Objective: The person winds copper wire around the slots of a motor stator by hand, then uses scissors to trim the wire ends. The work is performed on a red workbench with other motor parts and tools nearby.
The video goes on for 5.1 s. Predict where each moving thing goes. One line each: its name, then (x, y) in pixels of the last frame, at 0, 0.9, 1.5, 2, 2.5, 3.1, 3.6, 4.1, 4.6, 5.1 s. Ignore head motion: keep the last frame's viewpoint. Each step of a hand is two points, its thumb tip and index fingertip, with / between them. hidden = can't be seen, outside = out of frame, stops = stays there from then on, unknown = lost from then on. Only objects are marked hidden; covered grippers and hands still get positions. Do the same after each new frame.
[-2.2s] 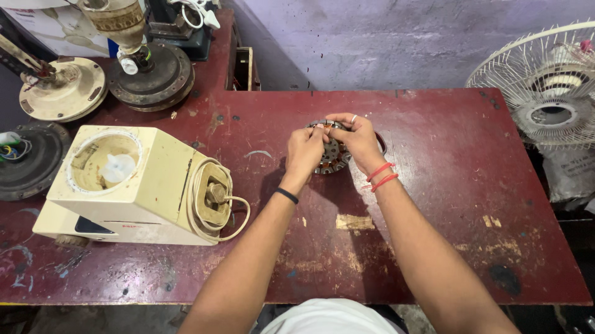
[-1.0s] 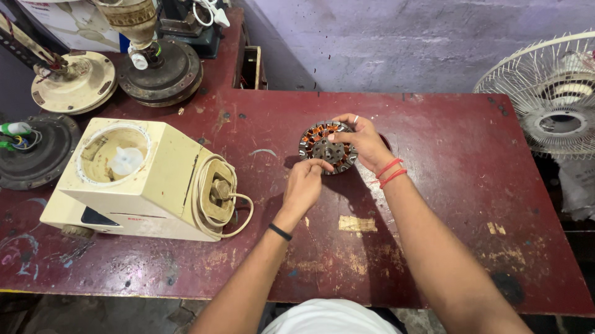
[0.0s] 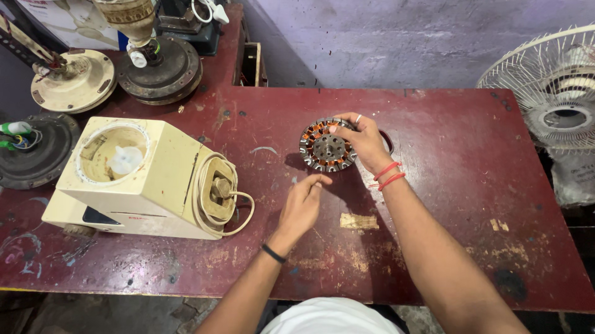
round motor stator with copper coils: (328, 145) (329, 145) (334, 144) (334, 146) (337, 145) (340, 145) (341, 143) (337, 145) (333, 144) (329, 145)
thin copper wire strand: (326, 165) (326, 153) (333, 139) (344, 176) (331, 131) hidden hidden hidden (332, 147) (325, 151)
left hand: (317, 183)/(327, 183) (316, 173)/(318, 180) (334, 142)/(341, 143) (346, 193)/(351, 197) (330, 133)/(337, 144) (329, 125)/(337, 141) (330, 125)/(338, 142) (339, 134)/(345, 151) (323, 155)/(336, 150) (315, 160)/(329, 162)
right hand: (333, 130)/(333, 121) (333, 125)/(332, 124) (338, 128)/(340, 113) (335, 135)/(335, 127) (342, 128)/(339, 126) (341, 129)/(345, 114) (342, 127)/(338, 116) (344, 129)/(337, 121) (339, 135)/(339, 119) (332, 136)/(329, 121)

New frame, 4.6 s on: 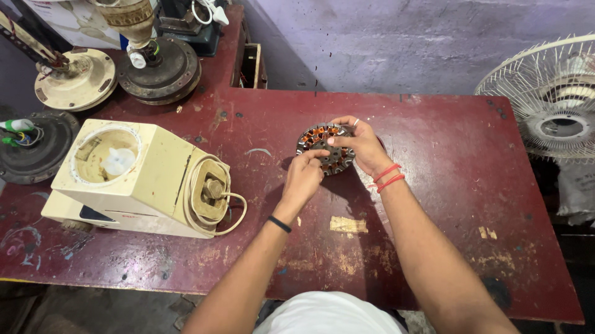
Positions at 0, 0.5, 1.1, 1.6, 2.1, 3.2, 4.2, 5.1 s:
round motor stator with copper coils: (325, 149) (321, 151) (321, 150) (321, 150) (321, 150) (322, 150) (324, 163) (323, 163)
thin copper wire strand: (324, 153) (317, 157) (317, 157) (320, 185) (318, 206) hidden hidden hidden
left hand: (314, 160)/(328, 155) (306, 165)/(320, 167) (309, 162)/(318, 170) (311, 217)/(323, 219) (324, 251)/(334, 261) (316, 137)/(310, 121) (326, 147)/(322, 135) (324, 148)/(323, 134)
right hand: (331, 141)/(331, 124) (325, 142)/(322, 127) (325, 141)/(323, 126) (325, 142)/(323, 127) (323, 141)/(321, 126) (325, 140)/(323, 127) (327, 148)/(327, 141) (332, 147)/(330, 140)

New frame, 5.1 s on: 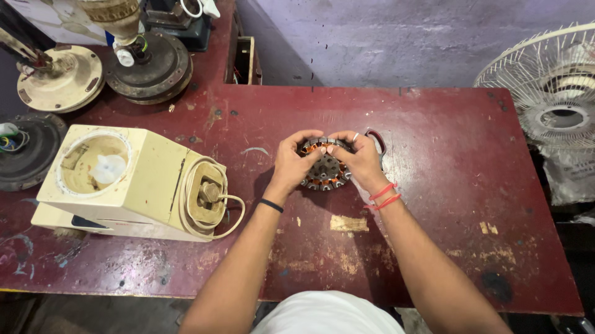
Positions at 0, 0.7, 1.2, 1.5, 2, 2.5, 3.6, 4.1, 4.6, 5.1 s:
thin copper wire strand: hidden hidden (332, 197) (317, 152) hidden hidden (318, 170) (321, 170) (321, 176) (325, 219)
left hand: (323, 150)/(322, 136) (311, 172)/(294, 148) (336, 219)/(340, 218) (310, 146)/(320, 161) (316, 144)/(325, 163) (318, 149)/(326, 168) (312, 179)/(326, 178) (315, 183)/(328, 186) (317, 191)/(329, 194) (334, 287)/(352, 292)
right hand: (331, 148)/(329, 140) (329, 155)/(333, 133) (322, 170)/(321, 159) (330, 160)/(328, 153) (329, 154)/(329, 139) (328, 152)/(324, 139) (325, 158)/(319, 143) (325, 156)/(321, 143) stops

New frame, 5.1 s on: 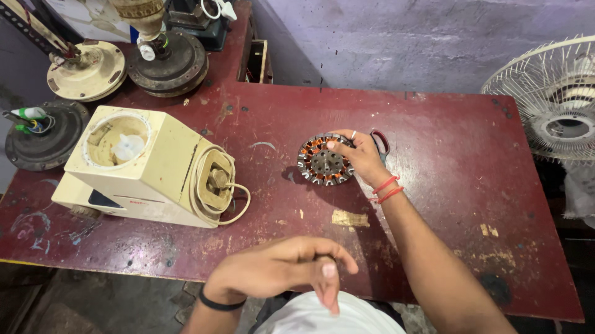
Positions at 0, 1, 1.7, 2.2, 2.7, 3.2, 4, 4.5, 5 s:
thin copper wire strand: (327, 199) hidden hidden hidden hidden (328, 180) (325, 142) hidden hidden
left hand: (332, 263)/(349, 270) (319, 157)/(309, 132) (331, 141)/(329, 132) (330, 140)/(329, 131) (325, 168)/(314, 159) (335, 198)/(337, 206) (318, 135)/(326, 150) (324, 132)/(331, 151) (325, 138)/(332, 152)
right hand: (330, 145)/(326, 137) (333, 144)/(331, 137) (336, 142)/(336, 136) (335, 142)/(335, 135) (331, 154)/(326, 139) (325, 157)/(326, 145) (334, 144)/(345, 133) (336, 143)/(337, 127) (335, 143)/(338, 131)

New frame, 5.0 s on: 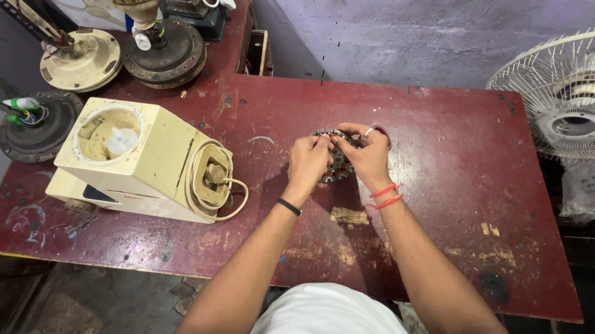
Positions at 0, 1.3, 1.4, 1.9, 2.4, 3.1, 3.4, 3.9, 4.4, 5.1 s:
round motor stator with copper coils: (336, 156) (328, 154) (328, 154) (327, 155) (328, 154) (332, 157) (330, 166) (312, 168) (304, 165) (306, 167)
red and black scissors: (385, 154) (385, 154) (385, 154) (385, 154) (385, 154) (380, 162) (371, 158) (432, 144) (382, 127) (371, 120)
thin copper wire strand: hidden (320, 234) (318, 235) (324, 161) (327, 177) hidden hidden hidden hidden hidden
left hand: (325, 135)/(332, 149) (316, 166)/(330, 167) (317, 166)/(330, 167) (317, 167)/(328, 177) (317, 193)/(329, 192) (366, 139)/(327, 119) (353, 143)/(330, 143) (314, 158)/(322, 138) (301, 161)/(313, 129) (309, 160)/(321, 138)
right hand: (336, 139)/(339, 127) (332, 148)/(331, 130) (332, 147)/(330, 132) (331, 146)/(329, 135) (332, 139)/(331, 131) (373, 187)/(382, 180) (374, 184)/(378, 184) (398, 151)/(396, 150) (341, 135)/(344, 134) (334, 131)/(341, 129)

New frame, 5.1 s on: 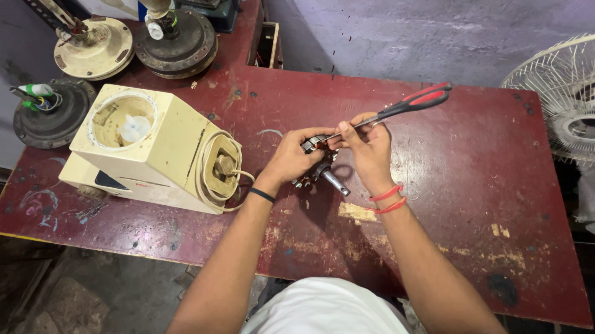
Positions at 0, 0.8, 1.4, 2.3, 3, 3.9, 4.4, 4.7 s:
red and black scissors: (383, 114) (386, 120) (384, 124) (394, 119) (392, 118) (394, 123) (385, 123) (384, 123)
right hand: (345, 125)/(352, 123) (349, 128)/(352, 129) (352, 129)/(353, 129) (360, 126)/(362, 126) (358, 127)/(359, 127) (356, 131)/(362, 130) (355, 129)/(356, 129) (353, 130)/(354, 129)

